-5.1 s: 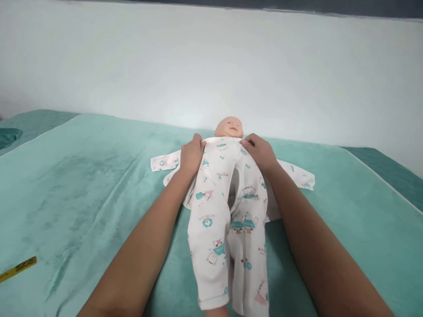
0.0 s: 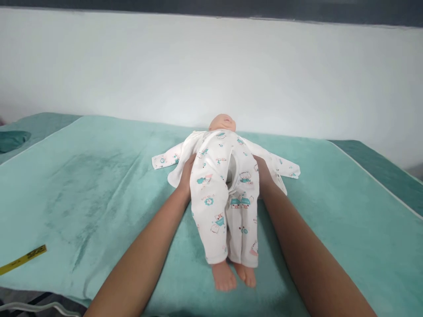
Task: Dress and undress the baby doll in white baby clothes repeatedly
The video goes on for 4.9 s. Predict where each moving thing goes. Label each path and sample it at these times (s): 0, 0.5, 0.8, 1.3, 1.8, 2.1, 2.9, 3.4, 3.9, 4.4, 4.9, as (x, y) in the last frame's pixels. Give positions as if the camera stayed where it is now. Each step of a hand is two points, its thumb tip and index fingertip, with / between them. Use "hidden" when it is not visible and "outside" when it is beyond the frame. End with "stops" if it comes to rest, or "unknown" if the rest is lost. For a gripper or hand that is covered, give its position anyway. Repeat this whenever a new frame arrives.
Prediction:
baby doll: (225, 166) (222, 174) stops
white printed baby pants: (226, 191) (221, 201) (223, 202) (224, 214) (223, 210) (225, 211) (225, 224) (222, 221) (220, 221) (221, 217) (223, 209)
right hand: (242, 160)/(241, 164) (241, 268)/(229, 253) (227, 258)/(222, 262) (218, 302)/(213, 315) (256, 283)/(253, 264) (257, 281)/(254, 284) (275, 316)/outside (223, 235)/(217, 222) (215, 194)/(209, 185) (226, 196)/(220, 197) (243, 207)/(235, 202)

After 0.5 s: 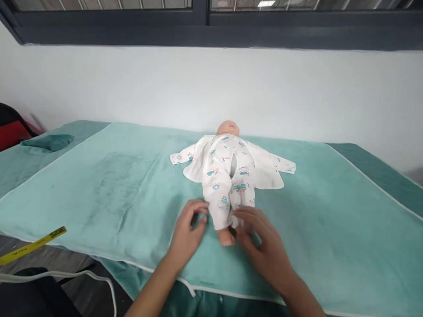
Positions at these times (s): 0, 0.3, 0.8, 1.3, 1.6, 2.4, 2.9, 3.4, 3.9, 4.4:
white printed baby pants: (229, 183) (230, 185) (231, 189) (230, 191) (232, 191) (232, 199) (230, 198) (228, 199) (229, 197) (230, 195)
left hand: (217, 199)/(212, 185) (226, 246)/(222, 224) (213, 243)/(211, 240) (237, 255)/(246, 240) (248, 244)/(248, 236) (227, 254)/(231, 247) (209, 245)/(211, 244) (217, 251)/(228, 248) (222, 245)/(238, 237) (202, 186)/(208, 177)
right hand: (243, 228)/(235, 216) (234, 225)/(229, 227) (227, 245)/(224, 252) (256, 245)/(254, 231) (256, 240)/(254, 242) (268, 259)/(267, 265) (230, 207)/(225, 198) (224, 178)/(219, 173) (233, 181)/(228, 182) (246, 193)/(240, 190)

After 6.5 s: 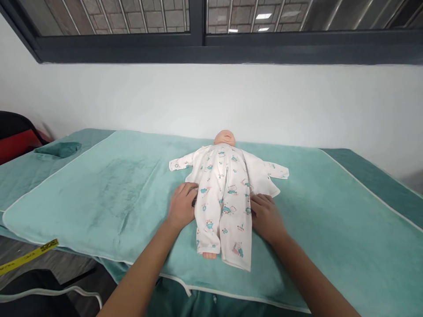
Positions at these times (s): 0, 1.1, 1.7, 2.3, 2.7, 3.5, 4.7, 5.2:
white printed baby shirt: (227, 166) (226, 168) (219, 168) (218, 168) (217, 166) (221, 169) (224, 166) (227, 172)
left hand: (199, 198)/(199, 198) (187, 185)/(185, 183) (189, 187)/(188, 184) (188, 183)/(188, 177) (199, 180)/(203, 173) (202, 193)/(206, 184) (217, 175)/(220, 184) (226, 143)/(227, 146)
right hand: (249, 207)/(247, 213) (273, 190)/(274, 191) (229, 192)/(231, 195) (218, 174)/(217, 178) (217, 168)/(217, 173) (207, 154)/(207, 148) (236, 142)/(236, 143) (232, 145)/(234, 150)

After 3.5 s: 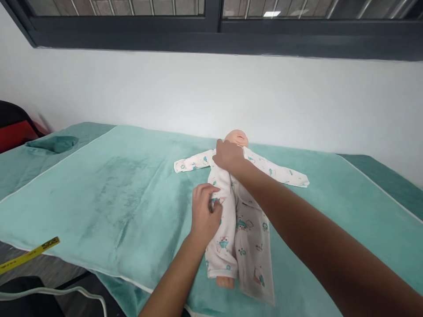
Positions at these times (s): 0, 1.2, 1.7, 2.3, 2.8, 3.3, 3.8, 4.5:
left hand: (214, 202)/(220, 193) (235, 185)/(238, 195) (240, 144)/(241, 149) (242, 142)/(243, 144) (242, 143)/(242, 145) (243, 141)/(240, 147) (240, 146)/(241, 146) (238, 146)/(240, 141)
right hand: (218, 157)/(218, 149) (253, 144)/(252, 145) (248, 148)/(249, 153) (248, 142)/(246, 145) (246, 144)/(243, 146) (243, 147)/(241, 147) (244, 151)/(237, 151) (246, 150)/(242, 151)

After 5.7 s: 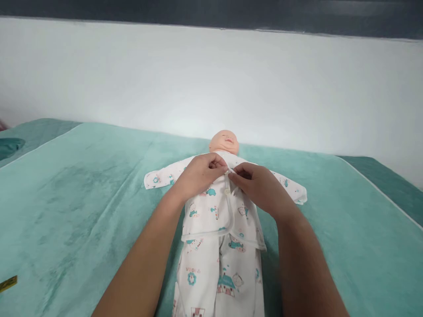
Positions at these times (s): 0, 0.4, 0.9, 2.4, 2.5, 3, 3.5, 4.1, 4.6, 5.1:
left hand: (227, 169)/(227, 174) (228, 167)/(227, 170) (229, 167)/(228, 170) (227, 172)/(225, 165) (228, 170)/(225, 165) (218, 166)/(228, 156) (218, 164)/(227, 156) (217, 163)/(226, 155) (221, 164)/(231, 163) (215, 173)/(226, 173)
right hand: (231, 175)/(239, 187) (231, 168)/(234, 179) (234, 170)/(233, 172) (230, 174)/(227, 168) (233, 169)/(229, 167) (232, 170)/(231, 170) (229, 173)/(230, 173) (231, 162)/(223, 160) (242, 160)/(240, 170) (232, 174)/(237, 182)

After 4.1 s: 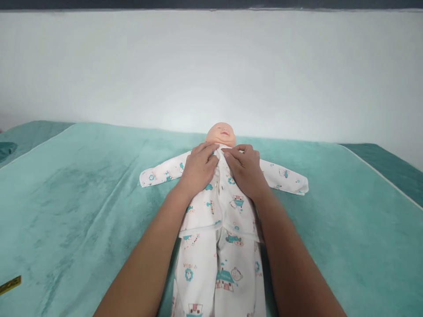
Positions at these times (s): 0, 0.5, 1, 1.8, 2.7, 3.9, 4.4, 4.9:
left hand: (213, 157)/(223, 148) (216, 157)/(227, 156) (211, 167)/(223, 166) (217, 190)/(220, 192) (223, 186)/(222, 187) (226, 184)/(220, 187) (222, 190)/(224, 187) (215, 192)/(221, 188)
right hand: (228, 154)/(220, 153) (239, 152)/(237, 162) (229, 167)/(234, 175) (224, 197)/(239, 202) (226, 181)/(234, 190) (223, 198)/(231, 190) (224, 200)/(230, 188) (225, 201)/(230, 189)

